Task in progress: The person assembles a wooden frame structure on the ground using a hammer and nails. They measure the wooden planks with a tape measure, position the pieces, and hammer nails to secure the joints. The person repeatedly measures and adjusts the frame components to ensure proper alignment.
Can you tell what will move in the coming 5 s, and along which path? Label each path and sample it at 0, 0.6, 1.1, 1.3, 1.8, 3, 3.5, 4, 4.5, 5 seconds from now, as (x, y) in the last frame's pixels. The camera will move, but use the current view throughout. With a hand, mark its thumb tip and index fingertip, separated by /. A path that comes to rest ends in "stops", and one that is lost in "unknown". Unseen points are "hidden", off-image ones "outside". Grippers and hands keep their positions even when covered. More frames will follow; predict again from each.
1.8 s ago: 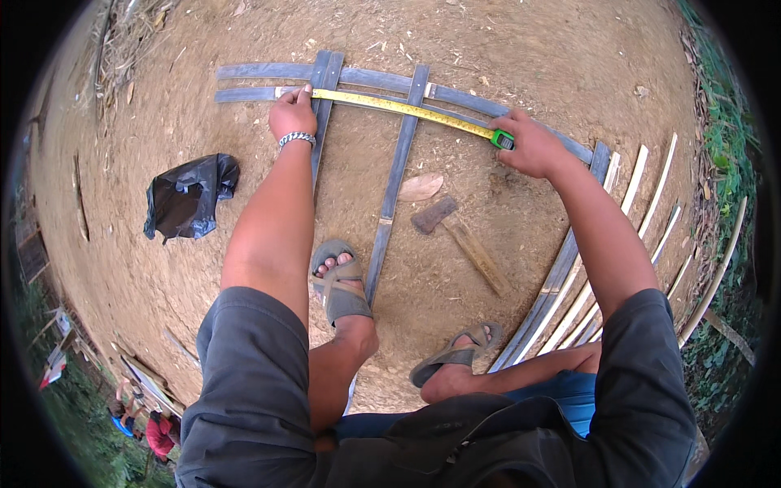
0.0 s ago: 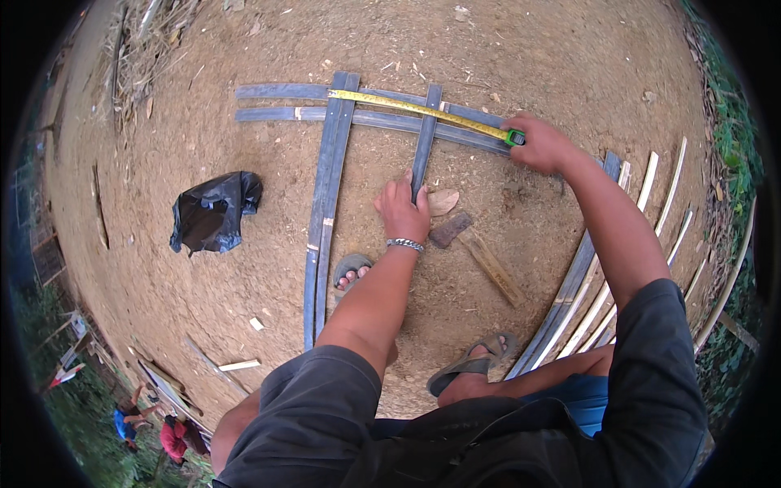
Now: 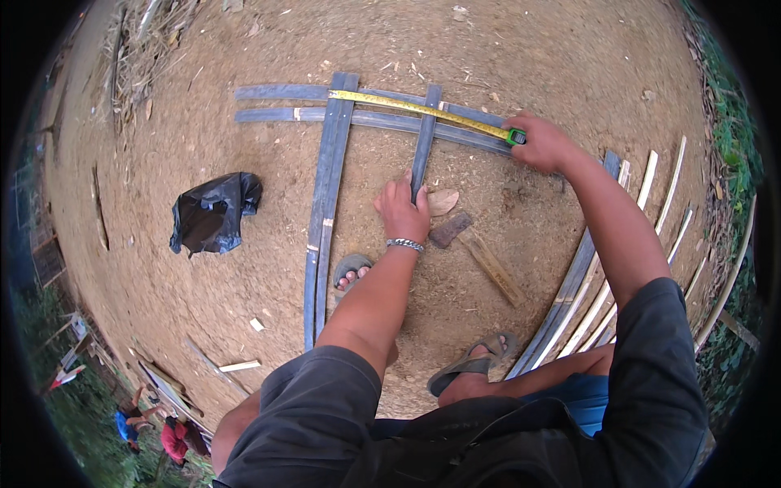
green tape measure: (516, 137) (516, 130) (520, 163) (547, 248) (544, 266) (530, 270) stops
wooden-handled hatchet: (480, 254) (480, 254) (480, 254) (480, 254) (480, 254) (475, 252) (468, 158) (465, 160) (462, 152) (467, 146)
long dark bamboo slat: (417, 183) (413, 188) (413, 188) (413, 187) (424, 102) stops
left hand: (421, 190)/(407, 173) (419, 191)/(405, 173) (419, 191)/(403, 173) (414, 191)/(401, 170) (399, 161)/(390, 140) (426, 133)/(422, 131) stops
right hand: (515, 150)/(506, 128) (516, 145)/(505, 122) (517, 180)/(510, 154) (536, 255)/(545, 231) (530, 262)/(561, 248) (493, 295)/(499, 266) (485, 201)/(487, 172) (484, 204)/(485, 173) (487, 196)/(484, 166) (490, 193)/(488, 162)

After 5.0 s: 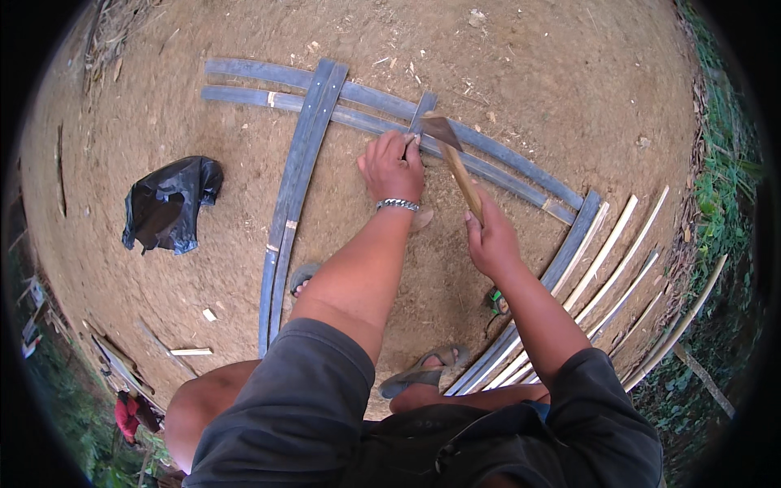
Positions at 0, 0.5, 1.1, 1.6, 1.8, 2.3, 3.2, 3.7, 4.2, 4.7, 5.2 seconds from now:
left hand: (414, 144)/(410, 139) (414, 146)/(409, 142) (414, 147)/(410, 141) (410, 147)/(406, 139) (400, 150)/(396, 132) (394, 166)/(376, 137) (399, 167)/(388, 135) stops
right hand: (468, 217)/(473, 185) (468, 219)/(472, 187) (469, 219)/(472, 187) (474, 217)/(480, 182) (469, 223)/(478, 194) (462, 225)/(469, 193) (474, 217)/(475, 182) (477, 214)/(480, 182) (481, 207)/(475, 180) (483, 202)/(482, 176) (487, 205)/(489, 179)

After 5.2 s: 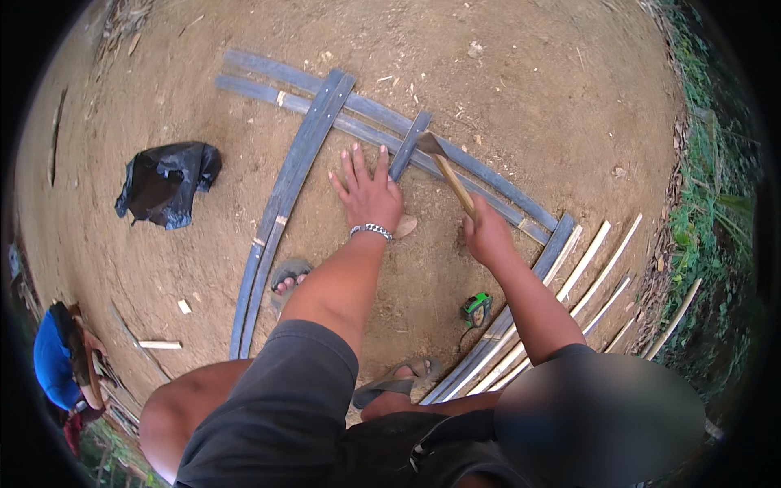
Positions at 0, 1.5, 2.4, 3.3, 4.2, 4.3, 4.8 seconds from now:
green tape measure: (476, 307) (494, 322) hidden outside (642, 335) (627, 289) (527, 196)
wooden-handled hatchet: (449, 176) (400, 252) outside outside (248, 260) (267, 203) (378, 192)
left hand: (386, 178)/(381, 146) (410, 263)/(394, 268) outside outside (292, 252)/(277, 255) (308, 201)/(295, 207) (365, 213)/(365, 198)
right hand: (467, 220)/(471, 196) (454, 304)/(489, 284) outside (564, 456)/(537, 431) (609, 320)/(600, 287) (598, 289)/(589, 257) (514, 208)/(506, 185)

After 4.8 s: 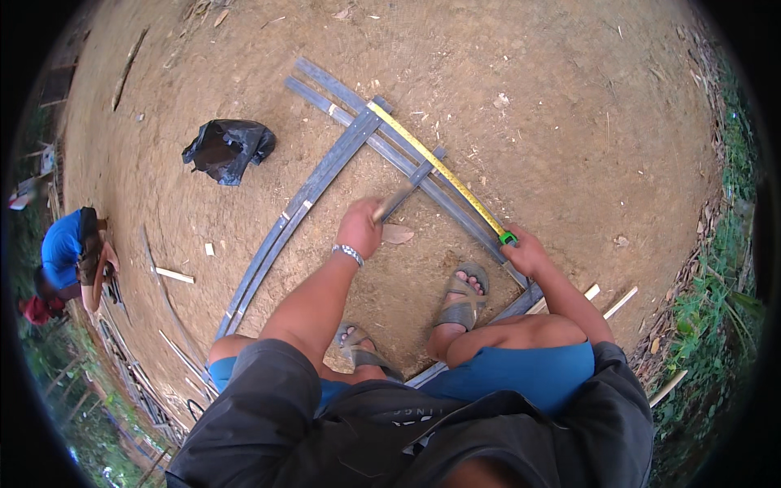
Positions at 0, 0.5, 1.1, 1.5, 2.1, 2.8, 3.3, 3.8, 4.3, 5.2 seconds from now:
green tape measure: (508, 239) (509, 244) (517, 245) (519, 245) (519, 245) (499, 265) (502, 262) (503, 261) (437, 218) (425, 354)
wooden-handled hatchet: (390, 204) (377, 234) (377, 233) (378, 232) (378, 232) (379, 233) (378, 233) (379, 232) (325, 266) (268, 469)
left hand: (376, 218)/(379, 206) (370, 238)/(375, 227) (367, 238)/(373, 227) (367, 238)/(373, 226) (369, 239)/(375, 225) (369, 239)/(375, 225) (371, 239)/(375, 225) (371, 239)/(376, 224) (354, 268)/(353, 258) (268, 468)/(282, 470)
right hand: (505, 250)/(507, 228) (507, 256)/(508, 233) (512, 254)/(515, 233) (514, 254)/(516, 233) (515, 255)/(517, 233) (496, 275)/(498, 256) (497, 273)/(502, 254) (499, 271)/(502, 252) (425, 236)/(432, 211) (412, 379)/(411, 337)

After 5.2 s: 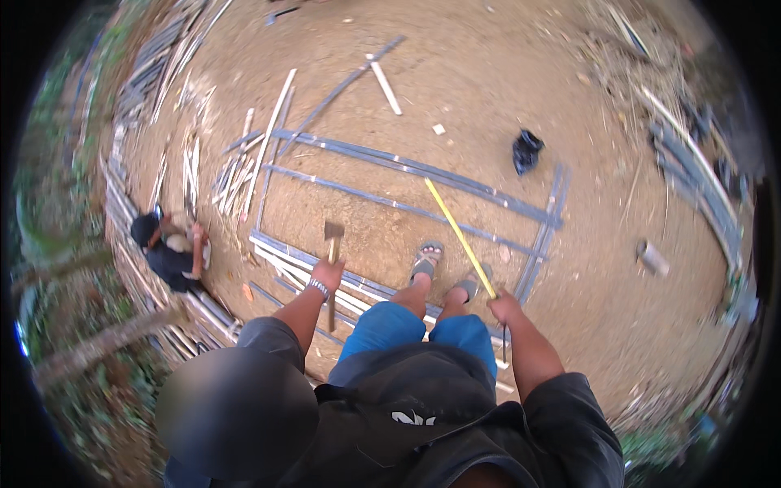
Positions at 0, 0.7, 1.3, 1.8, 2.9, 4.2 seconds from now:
green tape measure: (497, 301) (445, 206) (369, 185) (378, 203) (337, 245) (337, 245)
wooden-handled hatchet: (333, 256) (288, 314) (283, 313) (244, 231) (269, 219) (272, 193)
shorter dark bamboo strip: (338, 90) (338, 90) (338, 90) (338, 90) (333, 112) (421, 126)
left hand: (343, 258)/(336, 266) (302, 314)/(306, 319) (295, 319)/(290, 324) (256, 237)/(250, 240) (271, 229)/(266, 222) (268, 202)/(265, 193)
right hand: (489, 303)/(495, 292) (434, 210)/(447, 204) (361, 192)/(373, 178) (364, 207)/(390, 194) (320, 124)/(311, 124) (538, 162)/(543, 163)

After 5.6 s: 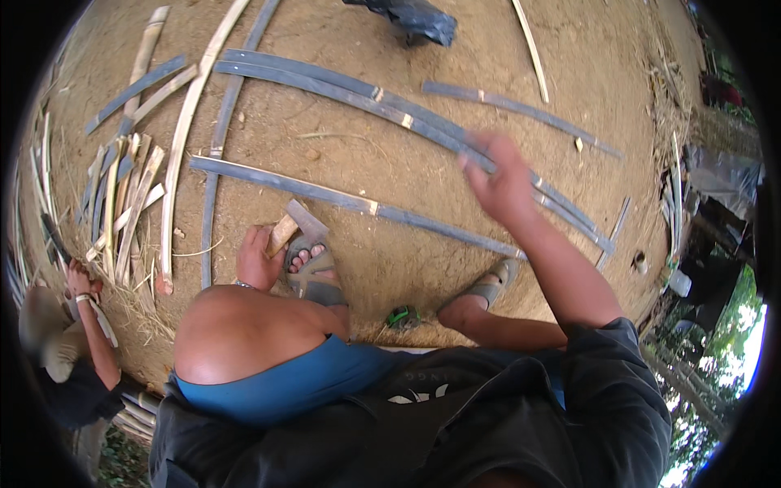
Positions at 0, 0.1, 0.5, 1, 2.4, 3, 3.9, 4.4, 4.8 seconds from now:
green tape measure: (402, 317) (402, 317) (399, 316) (364, 212) (279, 211) (238, 208) (230, 209) stops
wooden-handled hatchet: (282, 233) (281, 231) (269, 235) (261, 250) stops
long dark bamboo slat: (372, 209) (372, 209) (372, 209) (372, 209) (372, 209) (372, 209) (372, 209) (433, 197) (446, 203)
left hand: (282, 247)/(272, 228) (281, 246)/(270, 225) (274, 249)/(258, 229) (327, 182)/(333, 164) (294, 213)/(290, 189) (239, 206)/(230, 175) (236, 206)/(228, 176) stops
right hand: (463, 160)/(469, 135) (450, 254)/(445, 233) (411, 328)/(391, 318) (370, 251)/(363, 191) (303, 161)/(304, 146) (282, 46)/(289, 39) (286, 186)/(274, 146) (291, 180)/(284, 143) (290, 189)/(281, 155)

